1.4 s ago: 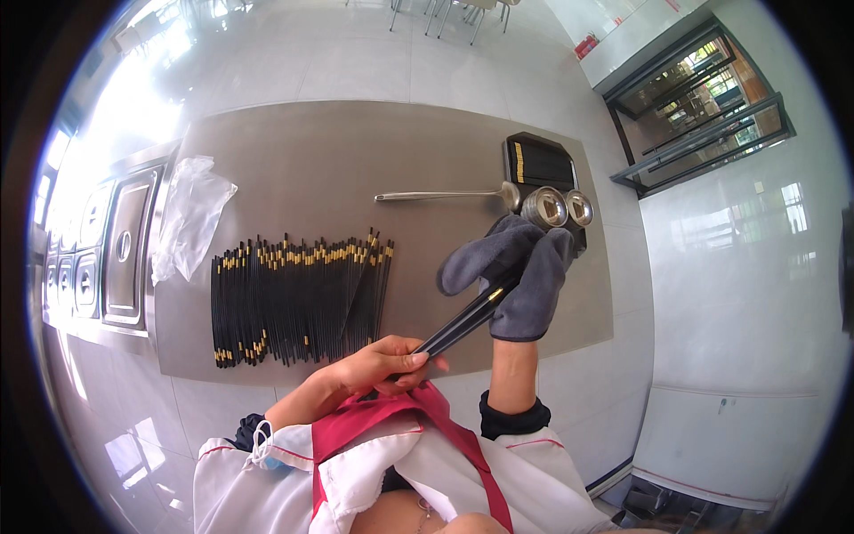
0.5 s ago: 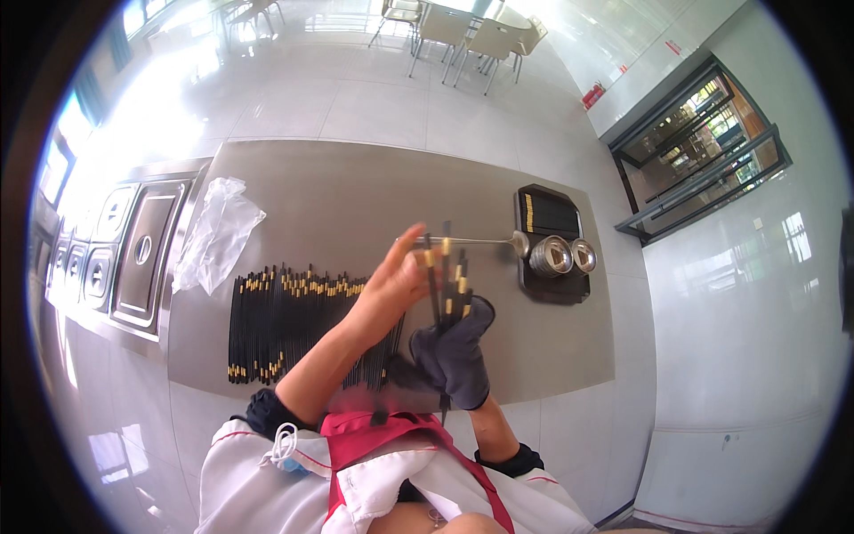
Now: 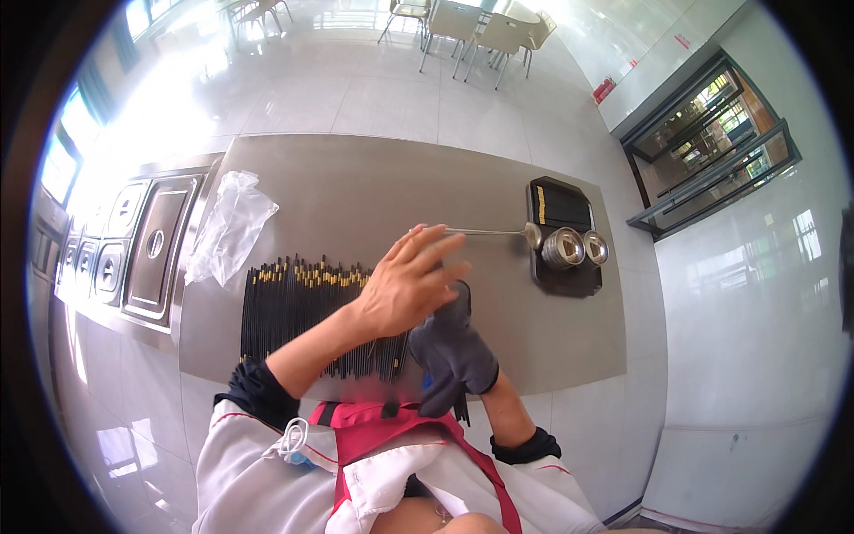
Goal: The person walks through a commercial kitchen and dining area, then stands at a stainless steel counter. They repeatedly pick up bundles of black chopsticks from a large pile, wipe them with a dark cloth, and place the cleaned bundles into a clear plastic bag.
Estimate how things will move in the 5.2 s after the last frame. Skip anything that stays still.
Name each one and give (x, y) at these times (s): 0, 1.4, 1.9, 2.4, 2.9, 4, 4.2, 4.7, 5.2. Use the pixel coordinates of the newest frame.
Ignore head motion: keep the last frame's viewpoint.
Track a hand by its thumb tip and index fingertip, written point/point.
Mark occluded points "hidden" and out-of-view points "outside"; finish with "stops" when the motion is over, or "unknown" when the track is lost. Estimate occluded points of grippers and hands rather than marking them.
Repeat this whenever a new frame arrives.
bundle of black chopsticks: (451, 340) (446, 331) (441, 334) (442, 323) (462, 318) (436, 351) (427, 348) (441, 336) (401, 299)
dark gray and blue cloth: (451, 352) (469, 349) (494, 343) (489, 338) (483, 326) (481, 324) (464, 318) (518, 292) (478, 345)
left hand: (453, 297)/(465, 268) (407, 369)/(435, 379) (414, 377)/(430, 387) (416, 372)/(436, 372) (388, 325)/(435, 344) (414, 375)/(403, 395) (413, 368)/(402, 390) (400, 377)/(404, 398) (407, 348)/(418, 346)
right hand: (424, 353)/(430, 352) (439, 345)/(439, 332) (481, 319)/(481, 313) (506, 297)/(477, 307) (469, 298)/(462, 302) (456, 304)/(458, 315) (463, 293)/(451, 310) (547, 260)/(530, 266) (497, 337)/(502, 341)

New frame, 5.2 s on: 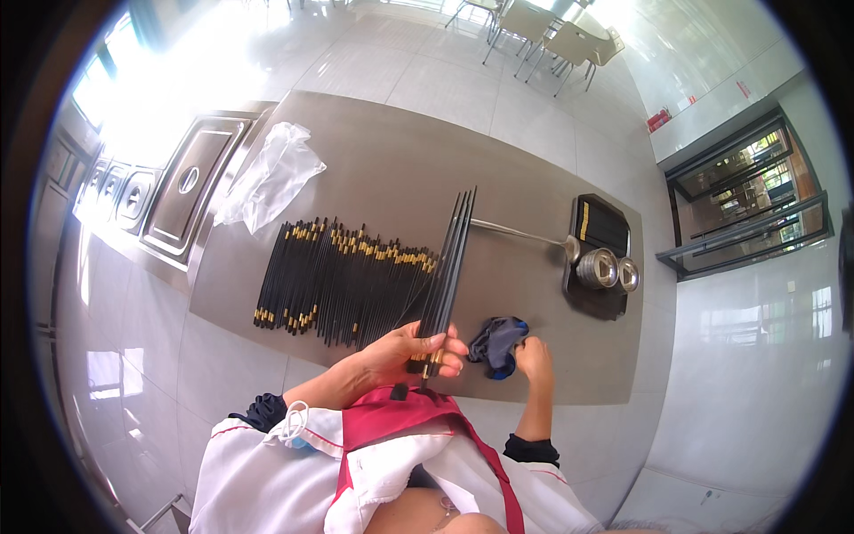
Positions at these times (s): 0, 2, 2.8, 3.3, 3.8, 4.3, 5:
bundle of black chopsticks: (446, 283) (289, 218) (287, 199) (288, 204) (292, 197) stops
clear plastic bag: (271, 176) (275, 224) (284, 202) (291, 206) (282, 197) (287, 191) (289, 186)
left hand: (441, 333)/(452, 333) (261, 246)/(261, 242) (274, 218)/(275, 207) (249, 218)/(246, 213) (236, 214)/(227, 203) (262, 228)/(260, 230) (283, 246)/(286, 236)
right hand: (519, 341)/(523, 346) (325, 209)/(335, 197) (289, 228)/(291, 217) (308, 206)/(305, 195) (304, 192)/(306, 185) (308, 169)/(316, 160) (430, 317)/(461, 318)

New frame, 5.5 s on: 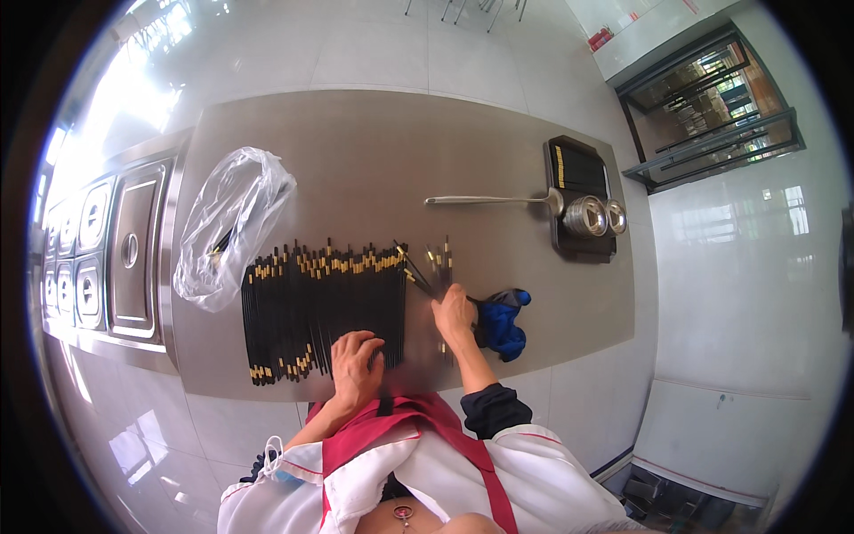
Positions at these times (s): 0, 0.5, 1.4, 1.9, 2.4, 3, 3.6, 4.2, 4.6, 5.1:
bundle of black chopsticks: (438, 291) (443, 289) (488, 298) (508, 317) (505, 319) (502, 325) (497, 319) (488, 324) (468, 319) (484, 304)
left hand: (379, 358)/(379, 344) (415, 363)/(412, 347) (457, 359)/(451, 346) (468, 368)/(490, 377) (489, 383)/(500, 372) (488, 389)/(504, 377) (475, 396)/(482, 391) (470, 393)/(475, 397) (463, 389)/(476, 365) (470, 359)/(463, 379)
right hand: (435, 302)/(452, 294) (441, 304)/(453, 302) (474, 306)/(468, 305) (494, 332)/(486, 319) (508, 337)/(469, 309) (494, 342)/(490, 322) (505, 337)/(504, 333) (551, 278)/(552, 275) (680, 267)/(674, 261) (483, 375)/(486, 371)

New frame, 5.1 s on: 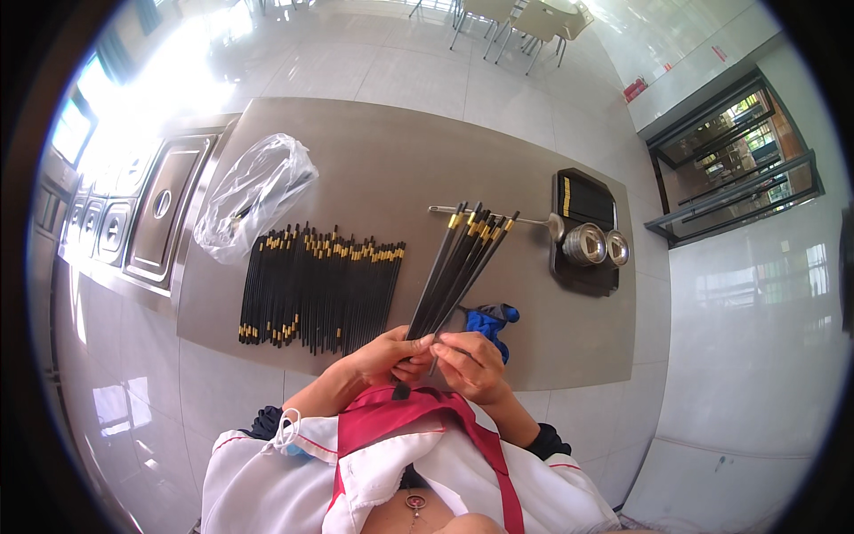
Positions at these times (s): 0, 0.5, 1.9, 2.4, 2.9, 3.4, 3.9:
dark gray and blue cloth: (487, 327) (487, 327) (493, 329) (524, 330) (555, 325) (487, 362) (604, 308)
bundle of black chopsticks: (450, 283) (439, 280) (452, 308) (456, 298) (460, 289) (486, 300) (480, 315)
left hand: (429, 336)/(420, 355) (439, 338)/(432, 350) (435, 341)/(442, 345) (434, 345)/(445, 341) (432, 345)/(444, 340) (441, 355)/(436, 367) (443, 370)/(452, 372)
right hand: (440, 356)/(441, 348) (490, 308)/(490, 283) (469, 330)/(484, 314) (548, 344)/(543, 329) (548, 317)/(538, 298) (468, 320)/(468, 308) (600, 280)/(592, 260)

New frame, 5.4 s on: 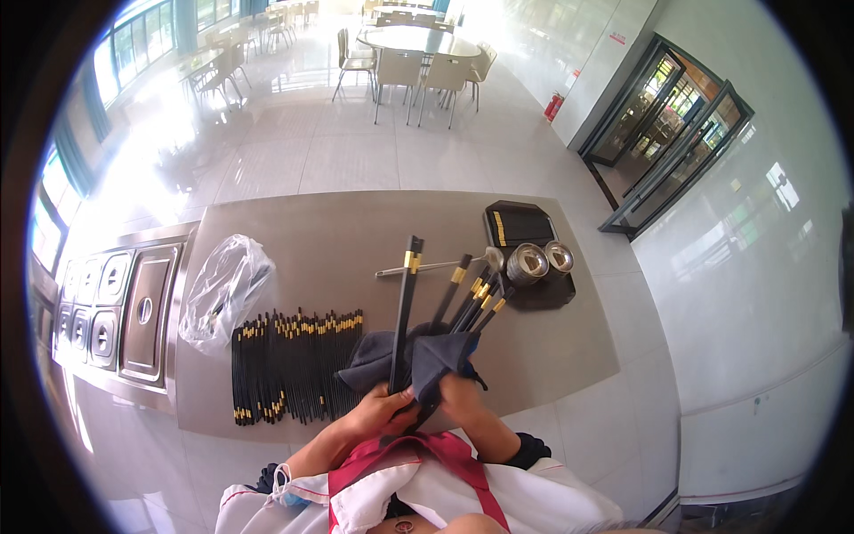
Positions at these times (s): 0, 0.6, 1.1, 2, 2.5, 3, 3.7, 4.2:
dark gray and blue cloth: (420, 360) (459, 342) (465, 305) (460, 294) (419, 347) (427, 382) (408, 348) (467, 310)
bundle of black chopsticks: (430, 331) (439, 340) (462, 354) (435, 335) (433, 315) (403, 359) (430, 338) (419, 360)
left hand: (413, 390)/(403, 414) (405, 391)/(426, 421) (422, 395)/(417, 423) (424, 376)/(415, 403) (408, 387)/(416, 395) (383, 351)/(387, 341) (421, 391)/(413, 408) (368, 352)/(407, 352)
right hand: (431, 360)/(426, 346) (470, 313)/(436, 307) (475, 272)/(456, 275) (456, 272)/(452, 277) (421, 333)/(416, 343) (423, 382)/(415, 373) (439, 312)/(429, 321) (486, 281)/(473, 284)

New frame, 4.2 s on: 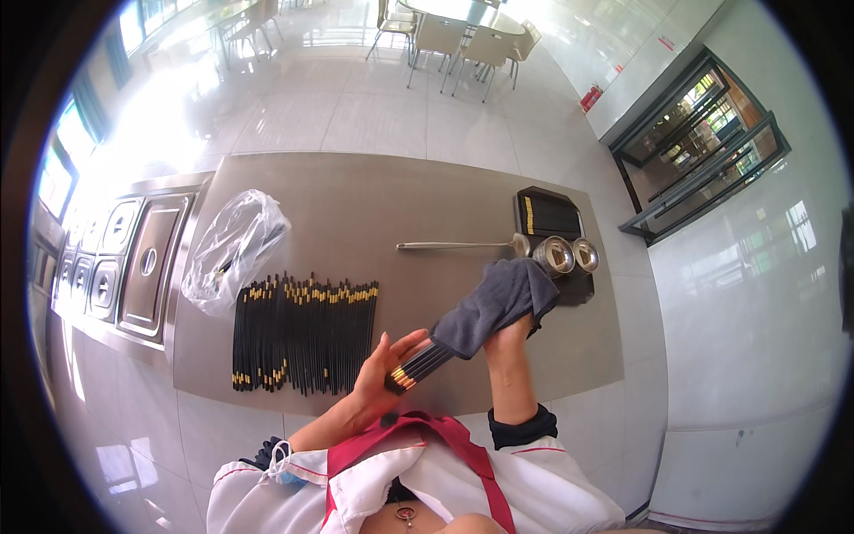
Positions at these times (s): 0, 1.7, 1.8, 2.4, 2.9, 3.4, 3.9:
dark gray and blue cloth: (498, 304) (525, 282) (528, 280) (430, 350) (542, 277) (421, 350) (463, 304)
bundle of black chopsticks: (440, 351) (444, 337) (442, 335) (452, 318) (432, 332) (428, 315) (434, 329)
left hand: (384, 333)/(425, 336) (418, 394)/(442, 391) (415, 394)/(440, 390) (421, 386)/(441, 388) (407, 395)/(431, 396) (417, 378)/(428, 387) (413, 388)/(421, 404)
right hand: (522, 277)/(508, 278) (560, 264)/(532, 247) (571, 267)/(542, 247) (432, 344)/(431, 345) (566, 264)/(541, 251) (421, 355)/(418, 342) (483, 283)/(480, 273)

